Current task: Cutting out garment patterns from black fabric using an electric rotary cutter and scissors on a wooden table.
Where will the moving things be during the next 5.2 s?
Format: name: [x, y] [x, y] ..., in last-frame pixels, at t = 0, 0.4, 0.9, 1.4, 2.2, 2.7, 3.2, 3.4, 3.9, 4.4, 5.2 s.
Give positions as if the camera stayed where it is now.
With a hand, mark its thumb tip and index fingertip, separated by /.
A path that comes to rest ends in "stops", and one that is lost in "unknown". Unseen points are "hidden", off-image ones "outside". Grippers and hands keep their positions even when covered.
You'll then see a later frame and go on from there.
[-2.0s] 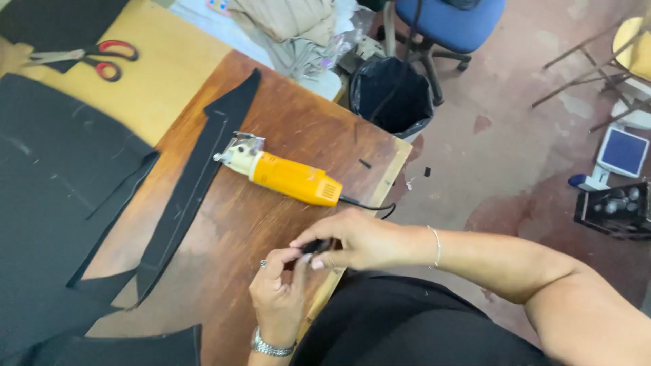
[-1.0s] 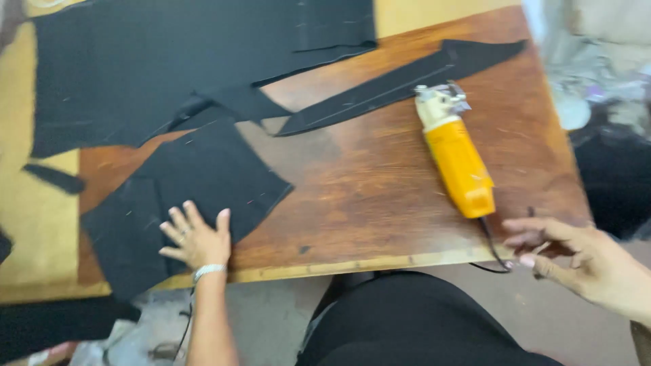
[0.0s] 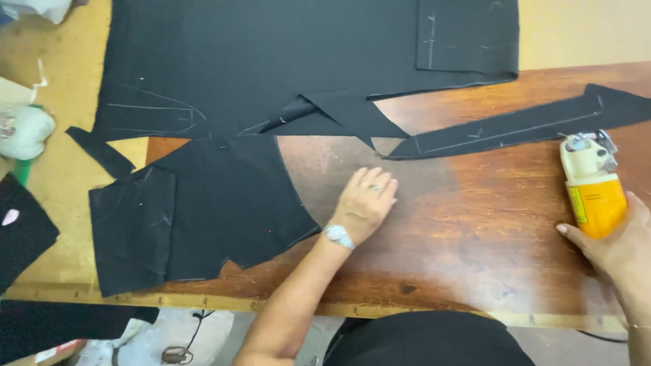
yellow electric rotary cutter: [594, 189] [621, 214] outside outside [638, 327] [637, 301] [632, 282] [630, 274] [625, 246] outside outside
long chalk-marked black fabric strip: [519, 126] [531, 126] [470, 183] [443, 191] [458, 212] stops
left hand: [391, 190]/[392, 183] [422, 159]/[427, 159] [372, 226]/[382, 220] [506, 228]/[517, 173] [528, 240]/[548, 209] [525, 242]/[552, 217] [525, 243]/[551, 218] [526, 243]/[550, 219] [524, 244]/[549, 218] [536, 247]/[552, 214] [527, 142]/[531, 140]
right hand: [562, 227]/[613, 208] [598, 233]/[625, 214] outside outside/[644, 300] [626, 360]/[629, 337] [623, 332]/[633, 316] [613, 311]/[624, 294] [610, 303]/[621, 285] [612, 273]/[619, 255] outside/[648, 205] outside

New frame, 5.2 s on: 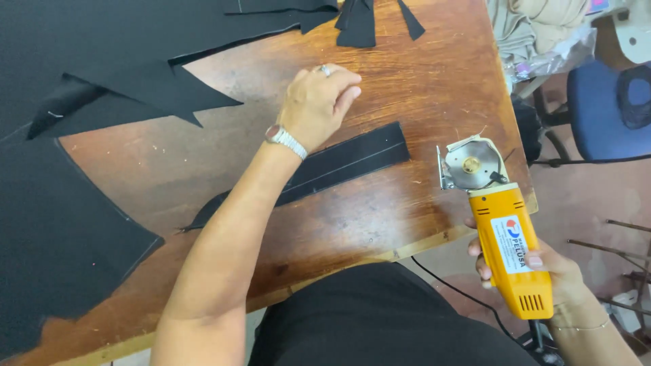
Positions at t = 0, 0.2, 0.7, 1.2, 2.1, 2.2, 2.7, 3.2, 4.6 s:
yellow electric rotary cutter: [503, 234] [496, 245] [492, 255] [447, 250] [398, 243] [405, 245] [398, 242] [379, 231] [490, 251]
long chalk-marked black fabric strip: [310, 175] [310, 175] [318, 164] [361, 143] [335, 152] [334, 151] [330, 152] [326, 152] [344, 160]
left hand: [351, 88]/[356, 83] [312, 185]/[314, 166] [352, 220]/[346, 160] [314, 227]/[308, 215] [277, 219]/[287, 223] [278, 220]/[288, 222] [273, 223]/[285, 232] [275, 223]/[283, 232] [403, 194]/[357, 137]
right hand: [530, 257]/[473, 223] [528, 271]/[464, 232] [496, 286]/[453, 236] [455, 288]/[439, 262] [403, 287]/[407, 254] [410, 288]/[412, 254] [399, 285]/[406, 250] [380, 271]/[382, 230] [496, 283]/[479, 253]

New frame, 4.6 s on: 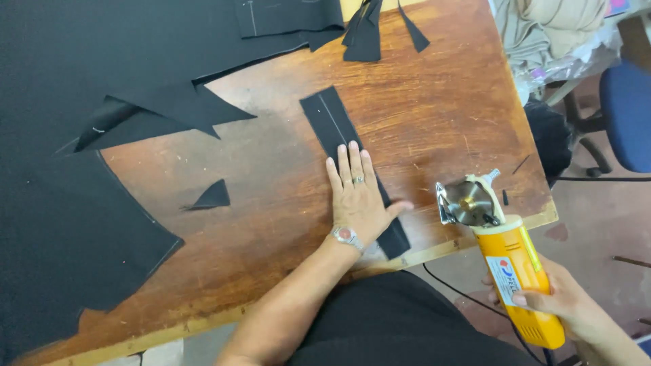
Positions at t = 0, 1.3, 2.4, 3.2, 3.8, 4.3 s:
yellow electric rotary cutter: [507, 262] [489, 270] [473, 252] [455, 228] [437, 208] [421, 189]
long chalk-marked black fabric strip: [354, 171] [345, 147] stops
left hand: [412, 204]/[365, 148] [398, 210]/[359, 148] [396, 210]/[351, 151] [377, 195]/[330, 132] [342, 158]/[327, 132] [345, 160]/[302, 99]
right hand: [512, 296]/[495, 265] [489, 311]/[492, 271] [473, 292]/[478, 249] [452, 266]/[460, 230] [434, 244]/[442, 211] [418, 223]/[429, 194]

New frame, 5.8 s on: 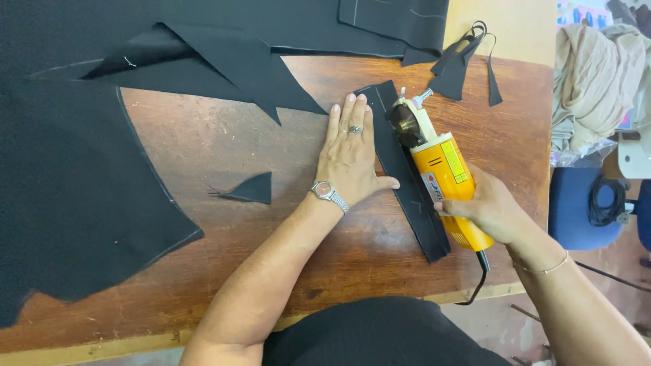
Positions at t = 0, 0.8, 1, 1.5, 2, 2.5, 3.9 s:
yellow electric rotary cutter: [442, 171] [427, 136] [437, 130] [535, 201] [509, 201] [510, 218] [490, 165]
long chalk-marked black fabric strip: [399, 171] [399, 171] [399, 171] [396, 185] [389, 212] [389, 212] [381, 190]
bunch of black fabric offcuts: [453, 69] [453, 69] [453, 69] [453, 69] [453, 69] [437, 64] [235, 178]
thin tapered black fabric offcut: hidden hidden [425, 171] [425, 171] [427, 171] [473, 109] hidden
left hand: [396, 184]/[371, 110] [396, 183]/[370, 109] [397, 186]/[378, 110] [396, 192]/[388, 128] [402, 149]/[416, 134] [476, 74]/[474, 55] [283, 162]/[293, 163]
right hand: [434, 205]/[441, 179] [419, 172]/[424, 146] [428, 170]/[426, 141] [533, 227]/[518, 199] [505, 227]/[503, 201] [505, 239]/[510, 216] [391, 220]/[410, 194]

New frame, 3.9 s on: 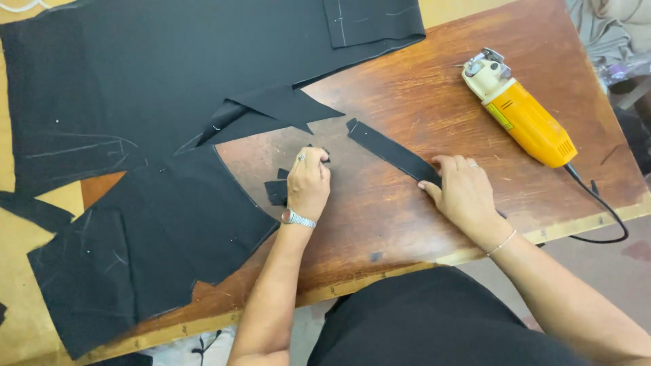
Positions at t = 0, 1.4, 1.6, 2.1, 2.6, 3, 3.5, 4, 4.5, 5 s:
long chalk-marked black fabric strip: [412, 165] outside outside [520, 333] [335, 350] [291, 285] [255, 262] [232, 263] [255, 249] [266, 247]
left hand: [318, 163]/[324, 160] outside outside outside outside [194, 318]/[189, 312] [152, 286]/[152, 278] [122, 280]/[123, 274] [182, 253]/[197, 245] [196, 259]/[203, 246]
right hand: [426, 186]/[437, 159] outside outside [596, 329]/[565, 303] [408, 335]/[395, 316] [360, 280]/[350, 264] [318, 253]/[316, 240] [300, 261]/[304, 243] [251, 267]/[243, 253] [199, 270]/[201, 252]

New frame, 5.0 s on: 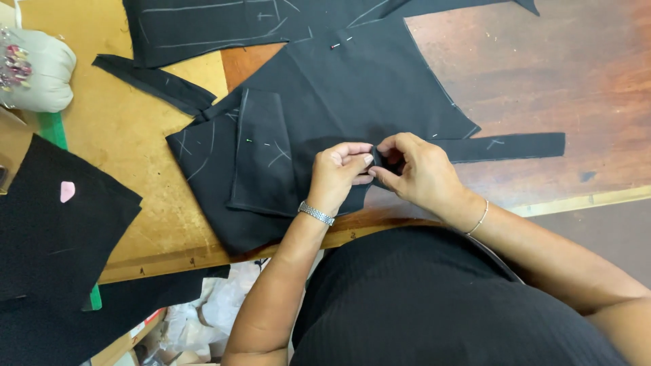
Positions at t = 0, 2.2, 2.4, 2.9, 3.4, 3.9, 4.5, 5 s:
long chalk-marked black fabric strip: [463, 149] [137, 343] outside outside hidden hidden hidden hidden
second black fabric strip: hidden hidden hidden hidden hidden [433, 170] [405, 193] [299, 309]
left hand: [369, 158]/[370, 145] outside outside outside [114, 347]/[110, 334] [284, 208]/[280, 198] [342, 273]/[337, 243] [246, 334]/[253, 317]
right hand: [377, 170]/[382, 149] [162, 268]/[149, 256] [24, 328]/[15, 319] outside [262, 289]/[260, 270] [483, 194]/[486, 175] [455, 232]/[424, 205] [333, 291]/[335, 284]

